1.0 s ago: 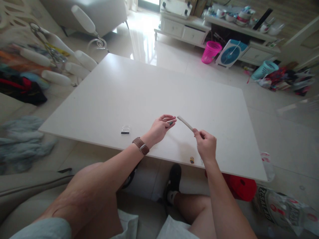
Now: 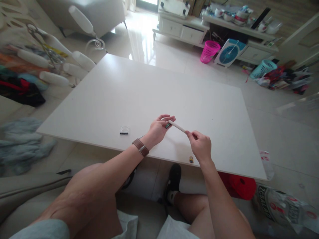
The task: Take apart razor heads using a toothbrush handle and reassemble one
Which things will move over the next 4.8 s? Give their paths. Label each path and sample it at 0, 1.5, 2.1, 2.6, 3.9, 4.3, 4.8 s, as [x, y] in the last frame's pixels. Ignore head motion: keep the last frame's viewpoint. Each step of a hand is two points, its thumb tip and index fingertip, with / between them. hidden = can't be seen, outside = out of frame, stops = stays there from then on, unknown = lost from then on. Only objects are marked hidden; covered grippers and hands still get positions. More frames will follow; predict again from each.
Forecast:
green razor head: [168, 125] [179, 137] [186, 144] [191, 148] [205, 151] stops
left hand: [169, 124]/[168, 116] [170, 127]/[169, 120] [177, 126]/[179, 129] [171, 122]/[174, 126] [182, 130]/[180, 133] [140, 127]/[140, 125] [126, 136]/[131, 127]
right hand: [187, 131]/[190, 141] [185, 131]/[188, 141] [178, 138]/[178, 142] [194, 150]/[192, 149] [176, 135]/[175, 134] [195, 138]/[192, 134] [197, 142]/[194, 138]

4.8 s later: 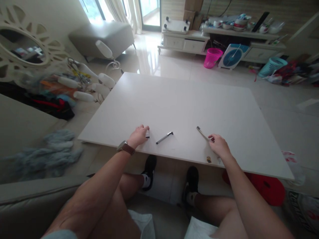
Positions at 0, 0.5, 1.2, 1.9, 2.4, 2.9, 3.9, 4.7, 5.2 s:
black razor head with green strip: [148, 137] [151, 134] [157, 128] [156, 124] [170, 130] [179, 139] [176, 145] [176, 149] [176, 149]
clear plastic razor cover: [149, 131] [150, 131] [154, 128] [157, 127] [174, 133] [181, 134] [179, 140] [178, 144] [177, 145]
left hand: [147, 139]/[149, 131] [152, 136]/[150, 129] [157, 130]/[157, 128] [156, 128]/[157, 125] [174, 134]/[170, 133] [178, 142]/[179, 138] [177, 148]/[177, 146] [175, 146]/[174, 149] [174, 146]/[174, 150]
right hand: [211, 142]/[208, 138] [207, 141]/[206, 139] [194, 139]/[193, 138] [192, 141]/[191, 141] [179, 139]/[179, 136] [187, 136]/[182, 137] [183, 140]/[177, 141] [181, 142]/[176, 144] [181, 142]/[176, 143]

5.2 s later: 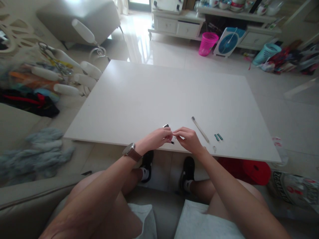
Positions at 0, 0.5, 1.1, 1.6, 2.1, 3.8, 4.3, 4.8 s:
black razor head with green strip: [172, 142] [172, 138] [173, 139] [161, 127] [161, 133] [170, 133] [171, 132] [179, 128]
clear plastic razor cover: [173, 137] [175, 133] [175, 134] [180, 130] [183, 123] stops
silver and black razor handle: [165, 126] [165, 126] [165, 126] [165, 126] [165, 126] [165, 126] [165, 126] [184, 121]
left hand: [170, 139]/[170, 143] [173, 140]/[174, 139] [173, 140]/[172, 140] [162, 128]/[162, 129] [160, 134]/[162, 135] [167, 134]/[171, 133] [168, 133]/[171, 132] [180, 129]/[183, 129]
right hand: [177, 135]/[172, 136] [180, 132]/[176, 133] [180, 132]/[175, 133] [186, 130]/[182, 129] [185, 130]/[185, 123] unknown

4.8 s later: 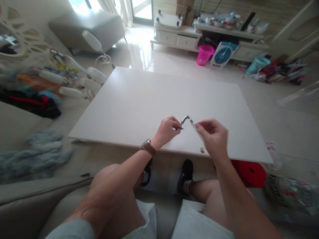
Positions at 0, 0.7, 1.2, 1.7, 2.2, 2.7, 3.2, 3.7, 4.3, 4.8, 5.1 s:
black razor head with green strip: [179, 128] [194, 127] [198, 121] [200, 120] [198, 116] [198, 116] [198, 117] [196, 118] stops
silver and black razor handle: [183, 121] [198, 123] [186, 116] [191, 120] [191, 116] [194, 118] [196, 119] stops
left hand: [180, 129]/[183, 129] [192, 128]/[196, 128] [182, 120]/[187, 114] [190, 124]/[191, 125] [189, 119]/[185, 128] [191, 121]/[188, 129] [194, 122]/[188, 130] stops
right hand: [194, 126]/[195, 126] [194, 128]/[195, 126] [199, 121]/[202, 119] [202, 117]/[204, 118] [199, 115]/[201, 115] [199, 119]/[200, 116] [201, 117]/[201, 118] [198, 119]/[197, 118] stops

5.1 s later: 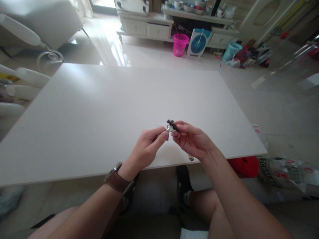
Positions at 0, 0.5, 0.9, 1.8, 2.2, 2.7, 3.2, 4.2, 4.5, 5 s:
black razor head with green strip: [173, 126] [173, 126] [173, 126] [172, 128] [172, 129] [173, 126] [175, 129] [162, 127] [163, 129] [161, 130]
silver and black razor handle: [168, 129] [167, 130] [167, 131] [168, 133] [168, 134] [169, 132] [170, 132] [158, 147] [159, 149] [160, 149]
left hand: [168, 131]/[166, 143] [168, 132]/[167, 142] [168, 132]/[166, 143] [170, 135]/[171, 142] [170, 138]/[171, 144] [171, 134]/[171, 141] [173, 136]/[173, 143] [166, 139]/[165, 143] [169, 141]/[163, 145] [173, 145]/[162, 145]
right hand: [177, 126]/[176, 124] [176, 127]/[174, 123] [175, 128]/[174, 124] [175, 133]/[177, 130] [176, 136]/[178, 134] [176, 130]/[177, 129] [176, 126]/[174, 126] [170, 131]/[167, 124] [166, 129]/[164, 127] [165, 128]/[164, 126]

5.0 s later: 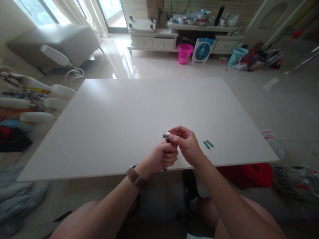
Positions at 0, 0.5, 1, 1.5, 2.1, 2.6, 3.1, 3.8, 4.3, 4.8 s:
black razor head with green strip: [166, 136] [157, 123] [158, 121] [159, 120] [169, 125] [171, 126] stops
silver and black razor handle: [166, 153] [163, 137] [162, 137] [167, 135] [162, 139] [167, 132] stops
left hand: [177, 150]/[168, 150] [168, 132]/[170, 131] [168, 131]/[167, 128] [167, 130]/[169, 129] [166, 128]/[171, 135] [170, 131]/[170, 140] [170, 132]/[170, 141] stops
right hand: [170, 135]/[169, 132] [172, 131]/[175, 133] [160, 137]/[161, 137] [161, 137]/[168, 136] [179, 125]/[177, 127] [177, 126]/[174, 127] [175, 128]/[175, 128] stops

